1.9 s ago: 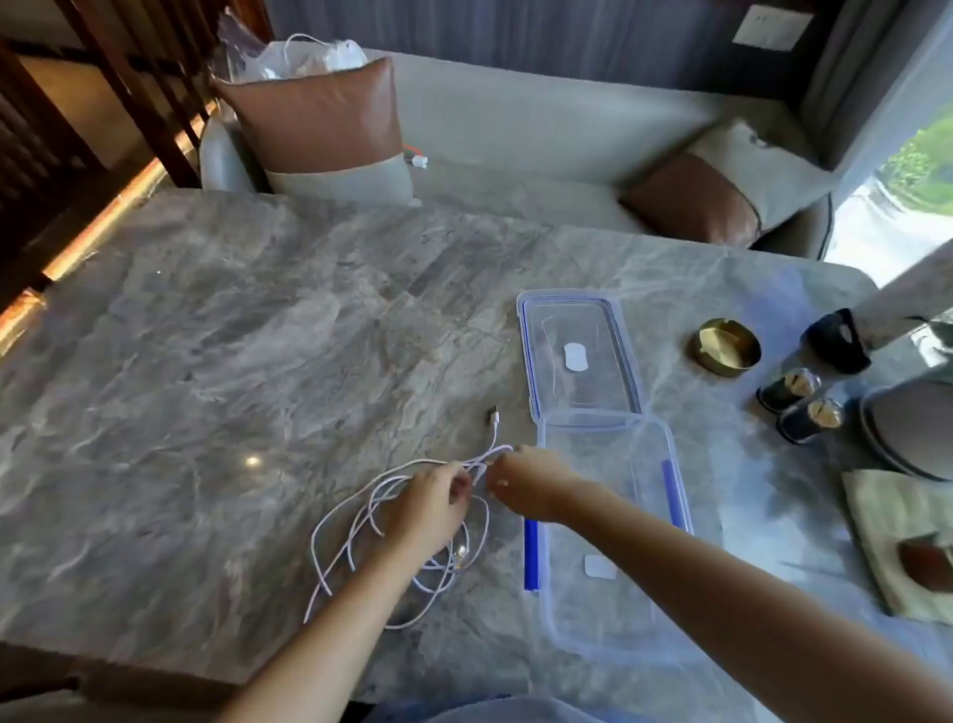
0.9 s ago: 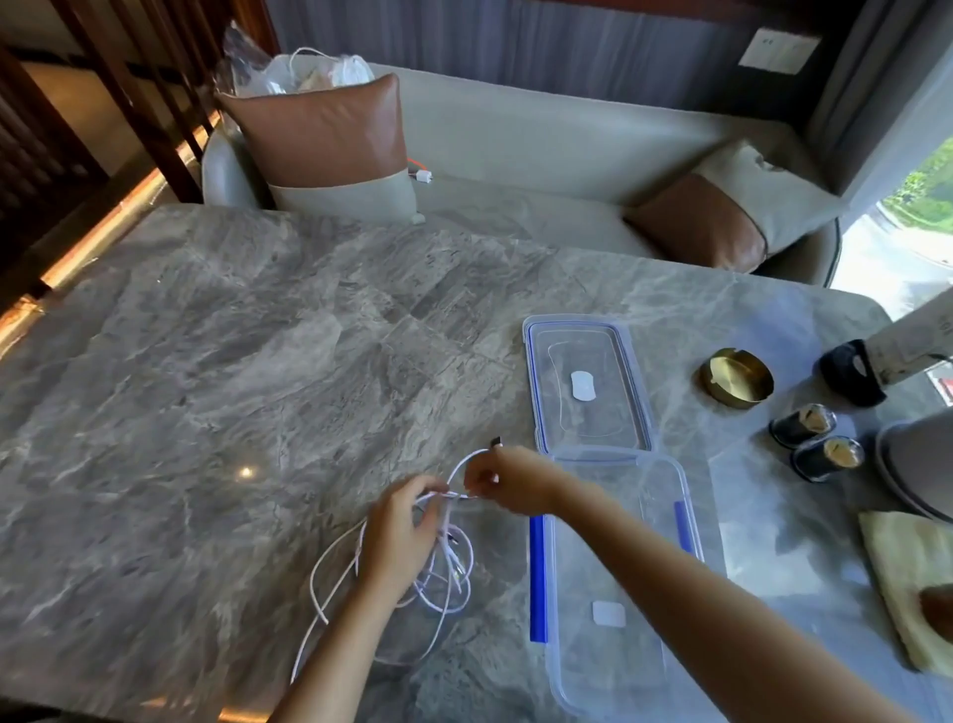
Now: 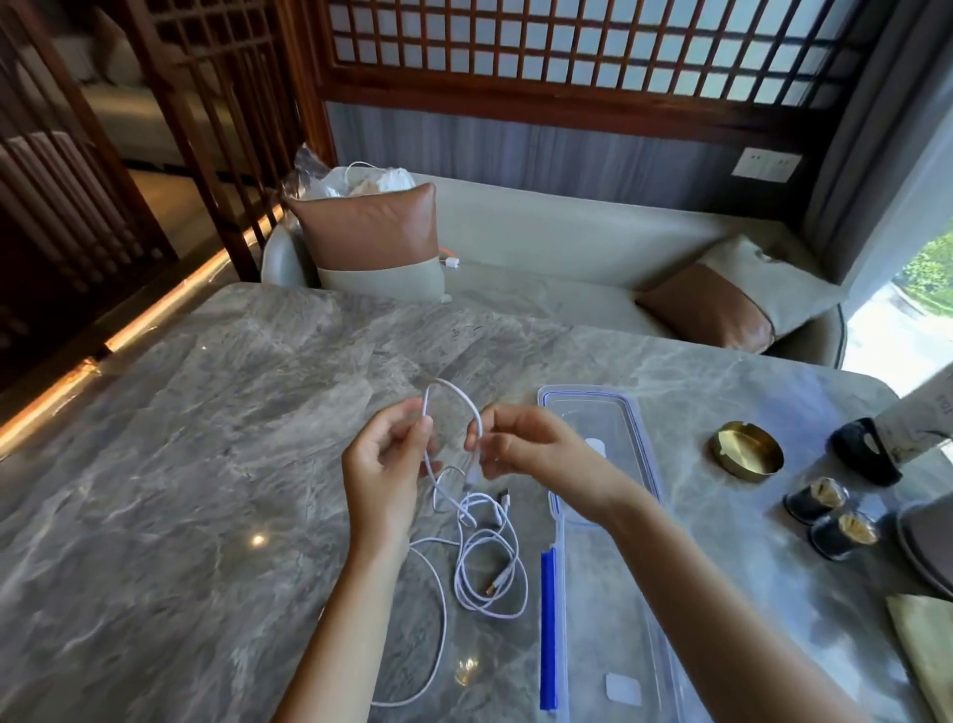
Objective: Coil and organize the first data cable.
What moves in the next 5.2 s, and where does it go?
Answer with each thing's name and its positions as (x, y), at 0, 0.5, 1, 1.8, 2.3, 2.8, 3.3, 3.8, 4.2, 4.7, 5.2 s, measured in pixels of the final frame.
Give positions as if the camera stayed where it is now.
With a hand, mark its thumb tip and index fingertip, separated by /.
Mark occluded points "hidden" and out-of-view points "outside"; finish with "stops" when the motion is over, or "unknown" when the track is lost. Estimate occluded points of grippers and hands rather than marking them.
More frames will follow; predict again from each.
white data cable: (451, 425) (468, 453) (428, 445) (447, 465) (450, 535) (448, 492) (410, 457) (416, 503) (408, 520) (415, 538) (421, 611)
left hand: (423, 418)/(430, 405) (446, 462)/(469, 446) (410, 439)/(423, 435) (414, 466)/(433, 458) (453, 544)/(474, 442) (440, 484)/(446, 492) (401, 463)/(413, 476) (405, 499)/(420, 500) (389, 519)/(411, 517) (403, 532)/(424, 530) (433, 541)/(463, 491)
right hand: (476, 443)/(467, 446) (452, 471)/(450, 463) (423, 508)/(397, 565) (463, 469)/(441, 473) (467, 525)/(443, 531) (465, 474)/(445, 481) (443, 495)/(414, 564) (443, 517)/(416, 496) (435, 499)/(397, 499) (428, 541)/(418, 551) (429, 592)/(421, 615)

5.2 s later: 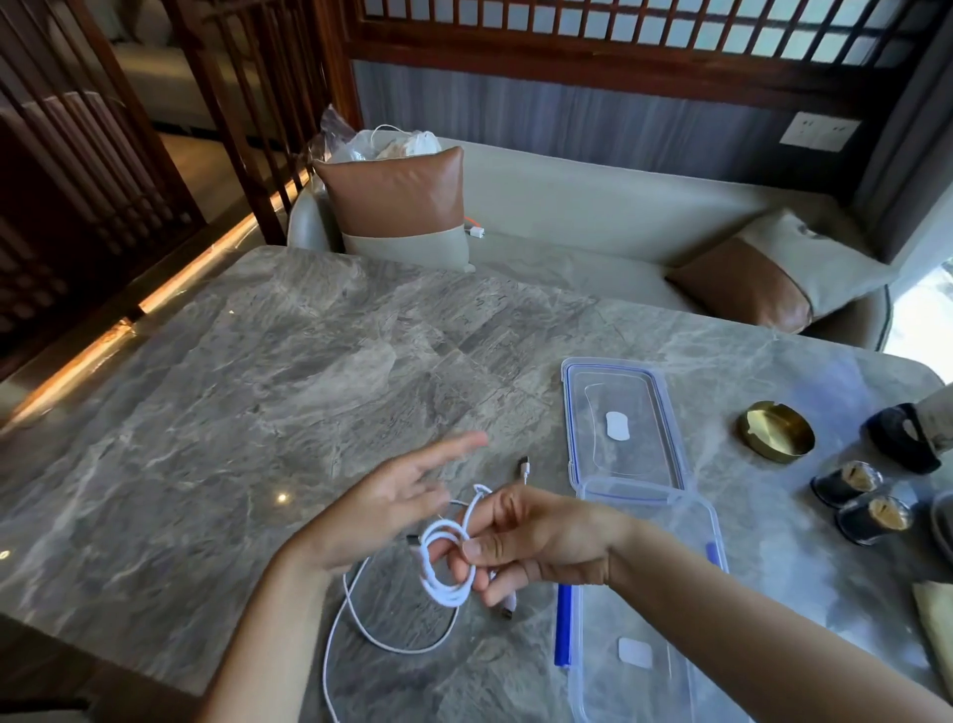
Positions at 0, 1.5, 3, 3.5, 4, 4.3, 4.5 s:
white data cable: (447, 561) (446, 429) (430, 397) (435, 452) (446, 472) (452, 463) (460, 430)
left hand: (458, 497)/(489, 451) (436, 435)/(445, 433) (415, 410)/(426, 405) (420, 451)/(434, 445) (432, 467)/(442, 457) (429, 472)/(437, 404) (485, 494)/(491, 461)
right hand: (455, 544)/(447, 563) (443, 476)/(441, 476) (449, 450)/(402, 502) (461, 431)/(432, 446) (451, 470)/(446, 482) (461, 456)/(452, 476) (477, 419)/(458, 438)

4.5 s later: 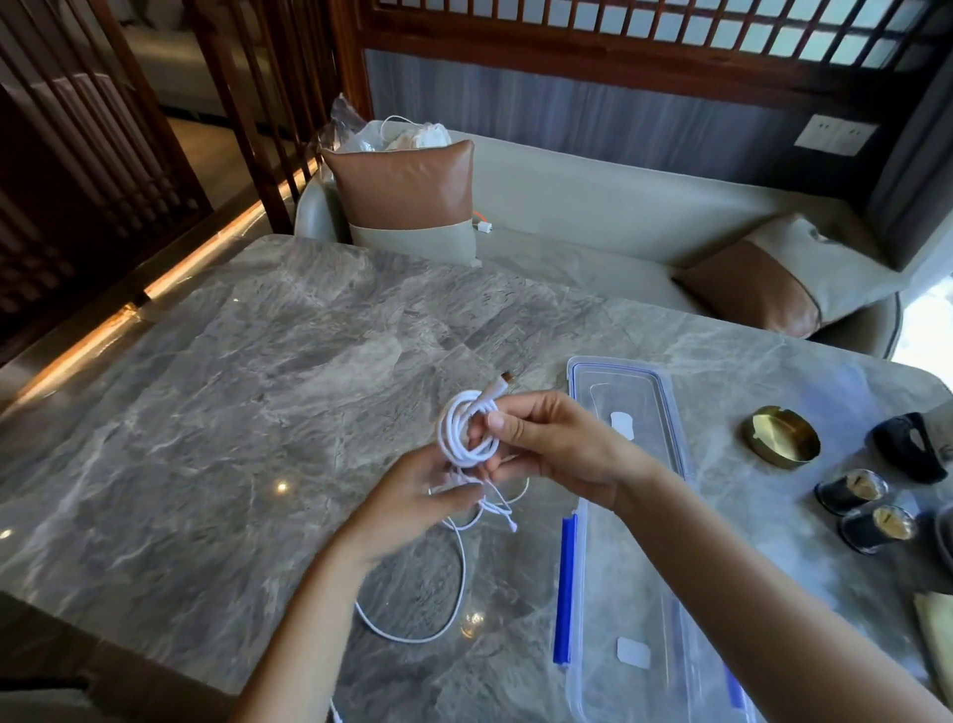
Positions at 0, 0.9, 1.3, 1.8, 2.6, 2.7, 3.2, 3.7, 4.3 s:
white data cable: (469, 426) (539, 315) (504, 425) (491, 417) (467, 376) (471, 384) (487, 415) (480, 435) (494, 440)
loose white data cable: (476, 499) (465, 517) stops
left hand: (490, 491)/(497, 458) (417, 503)/(404, 442) (495, 408)/(514, 406) (475, 430)/(481, 404) (448, 385)/(467, 391) (451, 390)/(470, 397) (468, 416)/(484, 421) (464, 447)/(474, 410) (444, 460)/(461, 450)
right hand: (486, 416)/(467, 434) (557, 309)/(533, 325) (513, 406)/(500, 424) (499, 405)/(487, 407) (467, 436)/(430, 480) (482, 429)/(445, 435) (504, 405)/(478, 406) (493, 430)/(494, 456) (507, 431)/(509, 456)

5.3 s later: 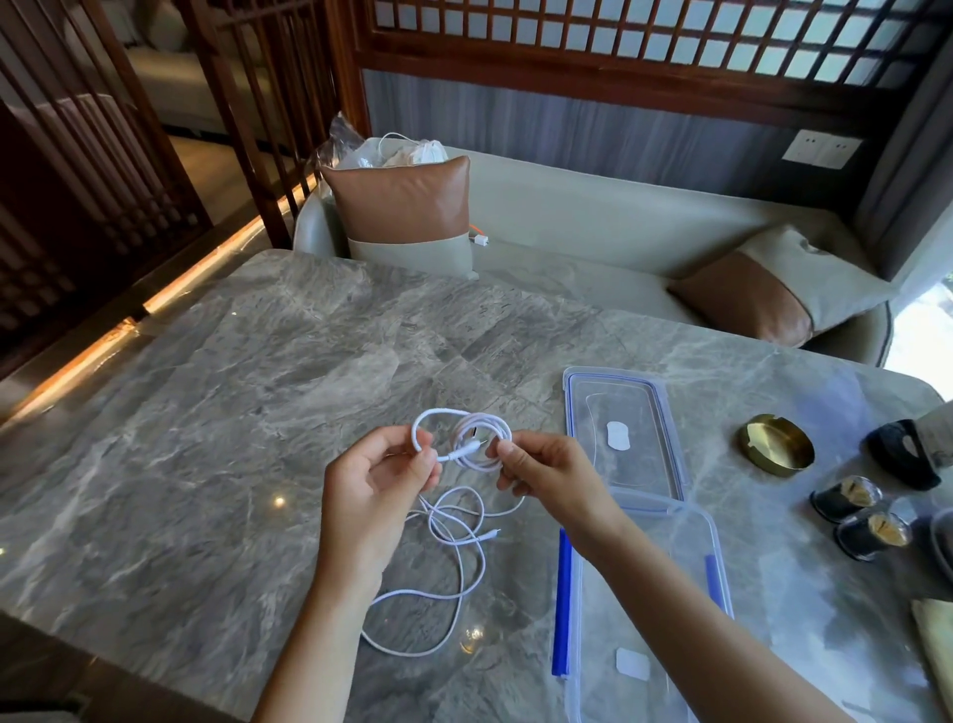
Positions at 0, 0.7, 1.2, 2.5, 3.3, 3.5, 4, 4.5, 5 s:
white data cable: (474, 441) (472, 448) (496, 440) (452, 448) (489, 484) (501, 507) (512, 503) (537, 507) (630, 543)
left hand: (432, 451)/(432, 444) (479, 504)/(487, 459) (489, 538)/(480, 548) (445, 444)/(454, 451) (488, 488)/(497, 469) (498, 500)/(513, 488) (512, 501)/(525, 483) (528, 503)/(530, 488) (642, 525)/(633, 523)
right hand: (493, 443)/(482, 459) (494, 448)/(480, 463) (517, 429)/(511, 448) (507, 462)/(499, 451) (492, 480)/(519, 491) (493, 500)/(496, 503) (517, 474)/(513, 461) (553, 493)/(555, 463) (635, 547)/(658, 538)

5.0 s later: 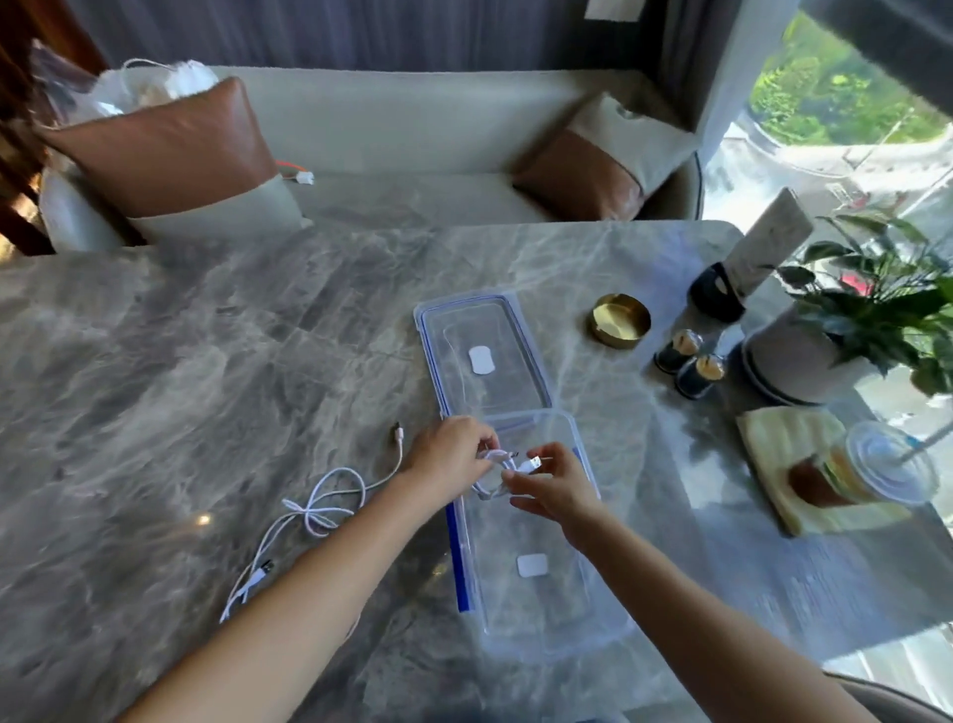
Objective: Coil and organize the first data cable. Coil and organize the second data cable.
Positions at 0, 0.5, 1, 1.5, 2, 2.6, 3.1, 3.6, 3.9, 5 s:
white data cable: (499, 471) (473, 419) (361, 422) (339, 424) stops
white data cable with orange USB plug: (313, 522) (313, 522) (313, 522) (313, 522) (317, 523) (233, 430) (203, 484) (208, 485) (222, 503) (256, 619)
left hand: (504, 451)/(497, 452) (468, 413)/(465, 406) (356, 413)/(346, 414) (332, 425)/(322, 427) (323, 436)/(323, 434) (281, 458)/(285, 451) (281, 481)/(285, 470) (251, 480)/(259, 473) (258, 490)/(276, 494) (287, 607)/(288, 521)
right hand: (502, 475)/(524, 455) (485, 412)/(506, 393) (358, 412)/(380, 388) (363, 421)/(359, 428) (373, 464)/(370, 466) (308, 396)/(295, 408) (304, 439)/(290, 448) (299, 490)/(284, 573) (280, 522)/(259, 575) (315, 572)/(287, 580)

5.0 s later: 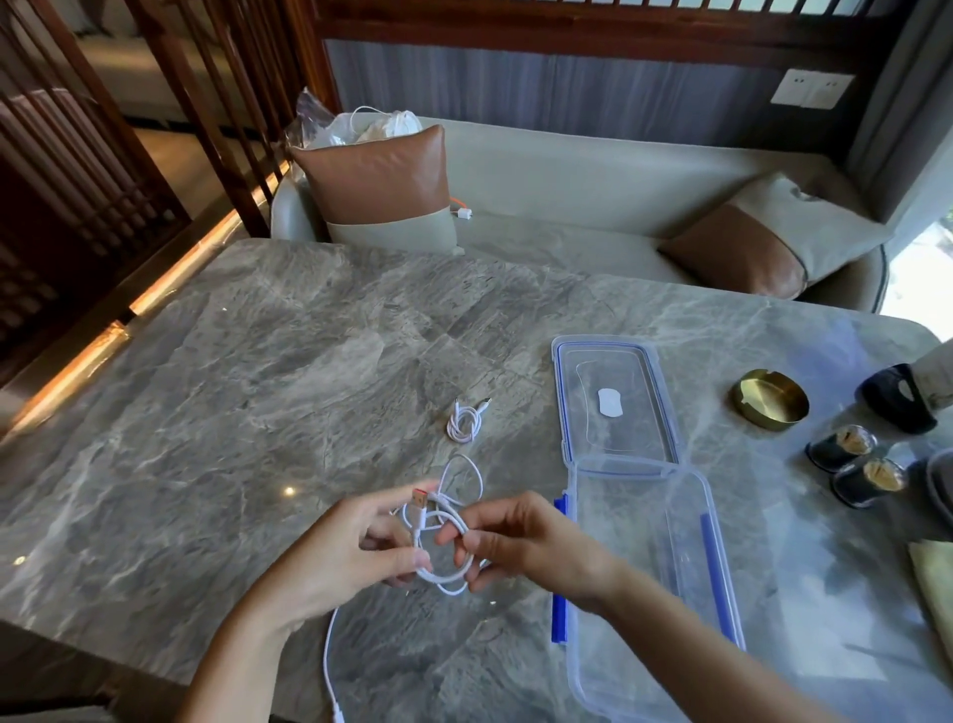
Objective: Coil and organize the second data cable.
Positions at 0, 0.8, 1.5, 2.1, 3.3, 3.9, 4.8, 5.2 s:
white data cable with orange USB plug: (441, 543) (415, 465) (462, 543) (471, 520) (468, 481) (428, 411) (478, 506) (500, 535)
left hand: (427, 559)/(443, 483) (412, 483)/(418, 484) (450, 554)/(446, 576) (458, 527)/(453, 547) (445, 480)/(475, 495) (401, 417)/(431, 432) (455, 480)/(456, 515) (485, 526)/(481, 421)
right hand: (460, 535)/(435, 534) (467, 513)/(441, 601) (478, 529)/(450, 526) (485, 506)/(473, 479) (486, 481)/(467, 474) (442, 505)/(386, 547) (491, 492)/(489, 511) (509, 512)/(514, 533)

